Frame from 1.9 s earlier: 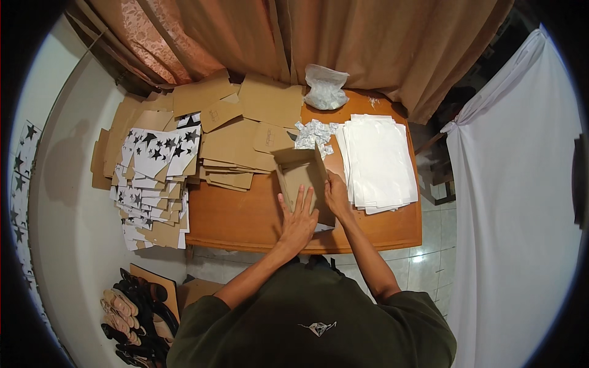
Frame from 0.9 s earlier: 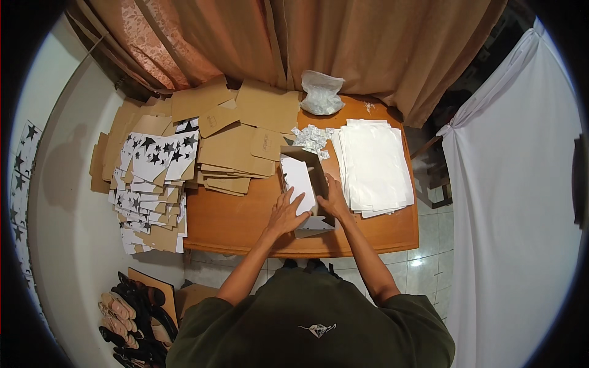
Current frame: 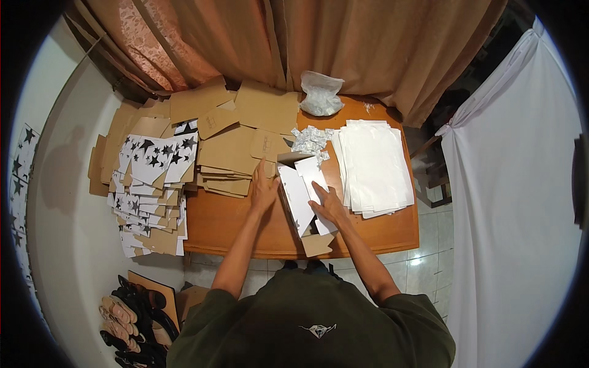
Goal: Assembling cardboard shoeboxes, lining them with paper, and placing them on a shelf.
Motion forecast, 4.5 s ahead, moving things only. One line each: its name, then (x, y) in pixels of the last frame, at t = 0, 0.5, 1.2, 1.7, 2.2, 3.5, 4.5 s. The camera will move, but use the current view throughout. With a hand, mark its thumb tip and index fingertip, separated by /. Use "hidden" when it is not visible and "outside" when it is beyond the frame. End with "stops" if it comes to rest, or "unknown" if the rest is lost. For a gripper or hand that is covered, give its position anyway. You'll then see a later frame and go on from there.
star-patterned shoebox: (306, 200) (301, 202) (302, 203) (303, 203) (300, 202) (301, 204) (316, 192)
left hand: (279, 179)/(268, 162) (262, 205)/(265, 189) (284, 211)/(282, 196) (284, 212)/(284, 201) (288, 208)/(284, 199) (318, 205)/(322, 192) (312, 189)/(303, 166)
right hand: (310, 203)/(314, 182) (309, 206)/(295, 188) (290, 200)/(288, 187) (290, 194)/(286, 187) (305, 187)/(299, 177) (317, 228)/(320, 209) (360, 207)/(362, 199)

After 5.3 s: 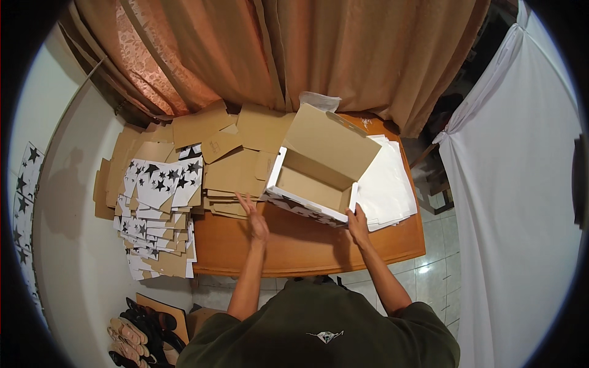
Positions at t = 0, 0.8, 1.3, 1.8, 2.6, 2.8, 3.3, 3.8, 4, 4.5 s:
star-patterned shoebox: (318, 179) (307, 208) (303, 211) (292, 215) (275, 186) stops
white lining paper sheet: (387, 186) (387, 186) (387, 186) (387, 186) (387, 186) (387, 186) (375, 178) (391, 167) (398, 141) (326, 184)
left hand: (251, 203)/(243, 192) (283, 237)/(274, 220) (278, 241)/(269, 225) (265, 241)/(257, 225) (340, 225)/(340, 211) (358, 224)/(356, 215) (365, 220)/(369, 208) (378, 175)/(378, 171) (370, 146)/(369, 145) (285, 198)/(288, 191)
right hand: (347, 209)/(347, 203) (344, 224)/(348, 213) (339, 227)/(347, 212) (326, 228)/(336, 212) (375, 219)/(384, 210) (386, 218)/(393, 208) (384, 220)/(384, 198) (401, 188)/(418, 157) (402, 176)/(418, 150) (361, 189)/(356, 181)

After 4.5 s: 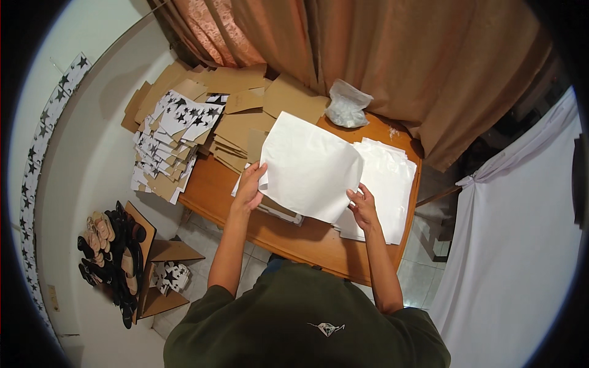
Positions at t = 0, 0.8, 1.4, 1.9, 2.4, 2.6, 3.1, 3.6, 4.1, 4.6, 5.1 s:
white lining paper sheet: (310, 168) (279, 185) (278, 194) (279, 203) (280, 204) (280, 205) (281, 201) (282, 203) (274, 195) stops
left hand: (266, 164)/(273, 160) (241, 174)/(237, 167) (262, 203)/(276, 184) (262, 213)/(280, 188) (261, 215)/(283, 190) (261, 214)/(284, 189) (265, 202)/(278, 188) (268, 207)/(282, 190) (298, 130)/(301, 124) (324, 140)/(325, 135) (327, 145)/(329, 142)
right hand: (347, 190)/(350, 182) (319, 201)/(335, 191) (285, 208)/(287, 187) (285, 214)/(288, 193) (295, 209)/(288, 193) (296, 208)/(288, 192) (299, 207)/(293, 193) (297, 210)/(296, 195) (327, 155)/(334, 147) (336, 148)/(338, 141) (336, 143)/(337, 140)

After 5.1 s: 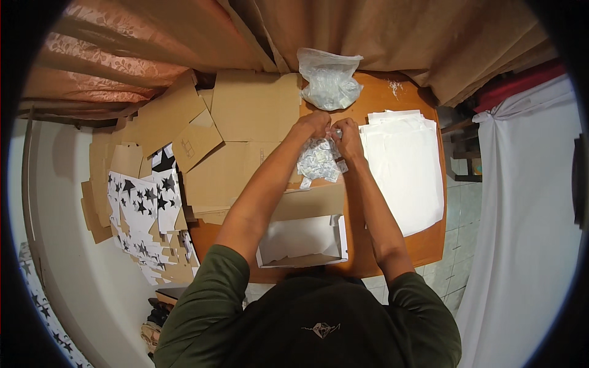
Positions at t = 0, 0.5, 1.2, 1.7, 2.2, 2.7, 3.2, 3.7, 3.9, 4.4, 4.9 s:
star-patterned shoebox: (302, 232) (302, 232) (292, 245) (294, 248) (295, 245) (297, 234) stops
small silica gel packet: (335, 134) (320, 174) (292, 245) (292, 245) hidden hidden hidden hidden hidden hidden hidden
left hand: (324, 137)/(324, 131) (316, 174)/(313, 166) (266, 184)/(265, 175) (277, 212)/(273, 203) (288, 252)/(288, 245) (290, 250)/(292, 245) (295, 257)/(297, 249) (297, 251)/(296, 247) stops
right hand: (336, 133)/(336, 129) (329, 169)/(330, 164) (307, 195)/(301, 179) (308, 208)/(306, 199) (312, 249)/(312, 244) (314, 252)/(312, 248) (309, 258)/(308, 250) stops

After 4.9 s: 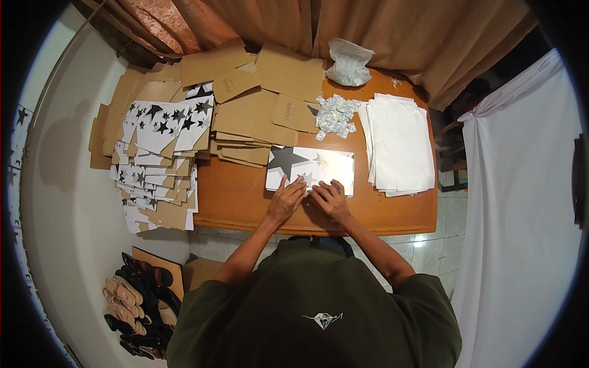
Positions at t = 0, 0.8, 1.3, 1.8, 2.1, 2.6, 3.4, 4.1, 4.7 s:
star-patterned shoebox: (310, 171) (312, 170) (310, 170) (310, 170) (309, 172) (310, 169) (302, 207) (124, 175) hidden
left hand: (303, 195)/(305, 188) (288, 196)/(297, 186) (303, 195)/(304, 188) (304, 193)/(306, 188) (305, 195)/(306, 188) (336, 204)/(315, 187) (327, 231)/(294, 243) (174, 254)/(117, 280) unknown
right hand: (317, 201)/(313, 192) (316, 196)/(315, 189) (316, 197)/(314, 189) (318, 195)/(318, 188) (316, 196)/(317, 187) (346, 157)/(343, 145) (335, 206)/(322, 182) (195, 183)/(174, 128) unknown

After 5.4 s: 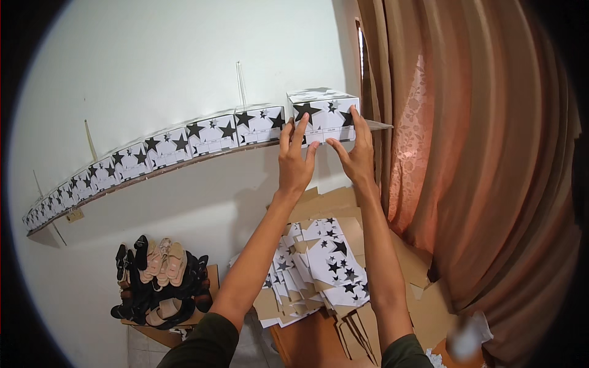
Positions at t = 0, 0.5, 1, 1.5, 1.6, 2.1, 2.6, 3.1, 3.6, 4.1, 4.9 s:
star-patterned shoebox: (324, 117) (310, 120) stops
flat star-patterned box blank: (335, 259) (335, 259) (335, 259) (335, 259) (335, 259) (335, 259) (335, 259) (338, 262) (338, 254) (341, 249) (340, 347)
left hand: (317, 142)/(306, 115) (306, 137)/(303, 116) (300, 142)/(295, 124) (302, 172)/(292, 148) (301, 194)/(286, 171) (304, 298)/(298, 279) (311, 312)/(308, 295) (322, 289)/(333, 280) (317, 286)/(335, 270) (307, 259)/(296, 238) (324, 356)/(344, 344)
right hand: (328, 139)/(354, 106) (317, 135)/(337, 109) (307, 138)/(322, 121) (312, 158)/(329, 136) (319, 181)/(337, 157) (347, 300)/(364, 284) (343, 324)/(356, 311) (353, 291)/(351, 278) (353, 280)/(350, 270) (379, 261)/(378, 252) outside

